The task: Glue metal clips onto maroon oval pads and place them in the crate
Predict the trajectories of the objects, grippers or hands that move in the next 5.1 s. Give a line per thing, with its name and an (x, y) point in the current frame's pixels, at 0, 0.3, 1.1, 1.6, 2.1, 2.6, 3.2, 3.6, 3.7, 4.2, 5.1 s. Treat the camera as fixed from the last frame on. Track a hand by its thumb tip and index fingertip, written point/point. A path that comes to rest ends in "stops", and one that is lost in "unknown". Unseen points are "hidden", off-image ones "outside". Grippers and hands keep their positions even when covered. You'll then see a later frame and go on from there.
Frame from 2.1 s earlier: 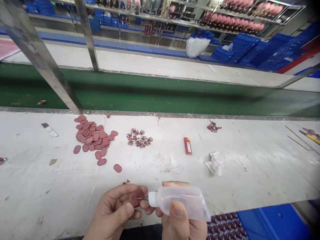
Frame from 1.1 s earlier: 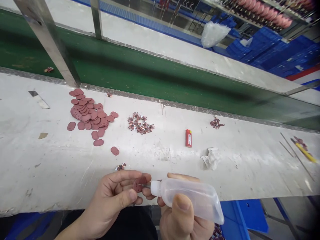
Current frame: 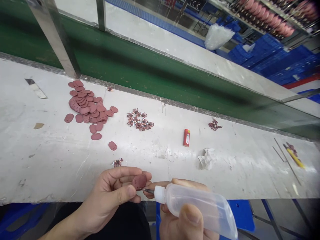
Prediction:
clear plastic glue bottle: (198, 208) (196, 209) (179, 158) stops
maroon oval pad: (139, 181) (141, 183) (113, 162) (73, 155) (70, 158) (108, 174) (126, 186) (132, 189) (133, 187) (134, 183) (134, 184)
maroon and silver metal clip: (84, 63) (84, 63) (84, 63) (84, 63) (104, 60) (152, 158) (162, 185) (143, 191) (142, 190) (141, 184) (138, 179)
left hand: (140, 184)/(143, 171) (139, 186)/(143, 173) (112, 160)/(115, 154) (65, 154)/(77, 146) (64, 158)/(79, 148) (105, 177)/(109, 160) (126, 191)/(125, 173) (132, 192)/(131, 176) (132, 191)/(132, 176) (135, 188)/(132, 174) (130, 186)/(130, 187)
right hand: (188, 198)/(178, 182) (190, 200)/(179, 185) (204, 168)/(177, 167) (111, 52)/(102, 63) (107, 54)/(105, 58) (156, 155)/(143, 154) (163, 191)/(162, 180) (145, 192)/(144, 192) (144, 192)/(142, 192) (145, 182)/(143, 185) (143, 185)/(146, 180)

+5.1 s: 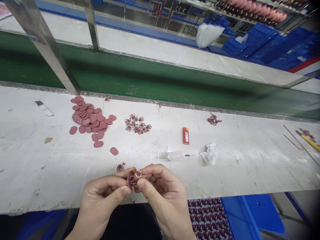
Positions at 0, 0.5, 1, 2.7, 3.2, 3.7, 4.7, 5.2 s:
clear plastic glue bottle: (175, 156) (175, 156) (175, 156) (175, 156) (175, 156) (175, 156) (187, 184) (186, 191)
maroon oval pad: (131, 181) (132, 181) (132, 181) outside outside hidden hidden hidden
maroon and silver metal clip: (136, 177) (137, 178) (137, 178) outside outside hidden hidden hidden
maroon oval pad: (114, 151) (114, 151) (114, 151) hidden hidden (126, 176) (142, 179) (144, 182)
right hand: (138, 180)/(140, 176) (138, 180)/(139, 175) (138, 180)/(139, 175) outside outside (211, 182)/(177, 176) (182, 178)/(173, 172) (172, 183)/(173, 174)

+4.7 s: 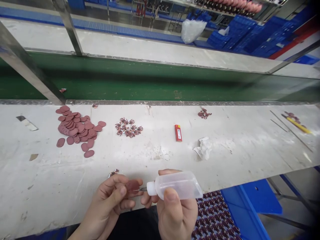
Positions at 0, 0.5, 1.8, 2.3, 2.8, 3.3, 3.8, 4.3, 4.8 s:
clear plastic glue bottle: (176, 186) (176, 194) (175, 199) (180, 201) (185, 182) (183, 156) stops
maroon oval pad: (131, 187) (131, 189) (126, 191) (124, 191) (123, 191) (102, 173) (70, 173) (79, 174) (109, 177)
maroon and silver metal clip: (62, 90) (62, 90) (62, 90) (62, 90) (62, 90) (62, 90) (106, 83) (95, 100) (111, 175)
left hand: (127, 184)/(128, 184) (130, 191)/(134, 179) (129, 191)/(134, 180) (128, 188)/(133, 179) (128, 189)/(132, 179) (106, 172)/(108, 166) (79, 171)/(87, 164) (85, 171)/(91, 163) (110, 179)/(111, 170)
right hand: (168, 181)/(161, 175) (159, 188)/(160, 178) (155, 194)/(158, 180) (160, 194)/(160, 182) (179, 175)/(166, 171) (204, 162)/(173, 158) (116, 77)/(116, 81) (110, 101)/(113, 104) (122, 172)/(125, 164)

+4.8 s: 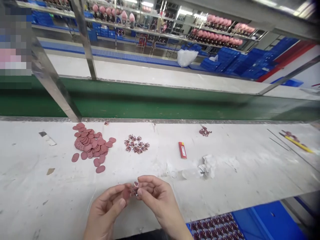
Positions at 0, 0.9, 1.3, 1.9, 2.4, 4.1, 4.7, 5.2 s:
maroon oval pad: (127, 193) (132, 198) (134, 201) (136, 204) (138, 206) outside hidden hidden
maroon and silver metal clip: (135, 189) (136, 197) (139, 199) (142, 203) (143, 204) outside hidden hidden
left hand: (125, 196)/(124, 186) (132, 202)/(129, 203) (130, 206)/(130, 206) (134, 209)/(133, 212) (135, 211)/(135, 214) unknown
right hand: (137, 189)/(137, 181) (135, 203)/(133, 196) (139, 201)/(134, 192) (141, 204)/(136, 192) (142, 208)/(137, 196) outside unknown

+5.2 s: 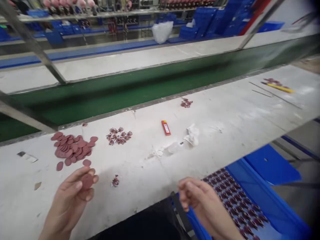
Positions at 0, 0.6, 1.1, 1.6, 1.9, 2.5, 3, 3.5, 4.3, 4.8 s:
clear plastic glue bottle: (173, 148) (174, 149) (157, 176) (147, 181) (149, 182) (150, 186) (150, 188) (148, 191) (155, 150) (140, 153)
maroon oval pad: (87, 181) (106, 183) (115, 186) (116, 189) (118, 189) (118, 190) (117, 191) (118, 191) (102, 185) (78, 190)
left hand: (86, 179)/(86, 169) (105, 180)/(107, 174) (112, 184)/(114, 178) (113, 189)/(118, 179) (114, 191)/(120, 180) (114, 191)/(120, 180) (113, 192)/(119, 181) (114, 193)/(119, 182) (98, 183)/(104, 176) (75, 188)/(80, 182)
right hand: (188, 182)/(181, 185) (177, 143)/(165, 140) (145, 170)/(139, 167) (136, 177)/(132, 173) (136, 177)/(132, 174) (135, 179)/(133, 176) (137, 182)/(134, 177) (137, 184)/(132, 178) (162, 148)/(152, 148) (65, 120)/(69, 129)

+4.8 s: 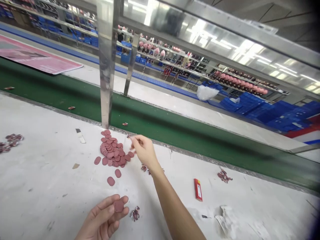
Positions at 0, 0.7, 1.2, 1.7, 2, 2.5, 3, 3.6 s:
maroon oval pad: (118, 205) (117, 203) (134, 214) (136, 218) (138, 219) (145, 227) (150, 239) (153, 239)
maroon and silver metal clip: (125, 124) (142, 141) (171, 221) (175, 222) (176, 224) (174, 233) (162, 237) (161, 237)
left hand: (121, 203)/(118, 196) (117, 200)/(116, 194) (134, 211)/(132, 203) (138, 215)/(134, 206) (139, 215)/(137, 208) (145, 222)/(144, 215) (152, 237)/(148, 224) outside
right hand: (137, 135)/(132, 142) (144, 139)/(139, 143) (166, 221)/(159, 201) (174, 221)/(163, 202) (174, 223)/(168, 223) (174, 228)/(162, 224) (159, 236)/(153, 235) (159, 239)/outside

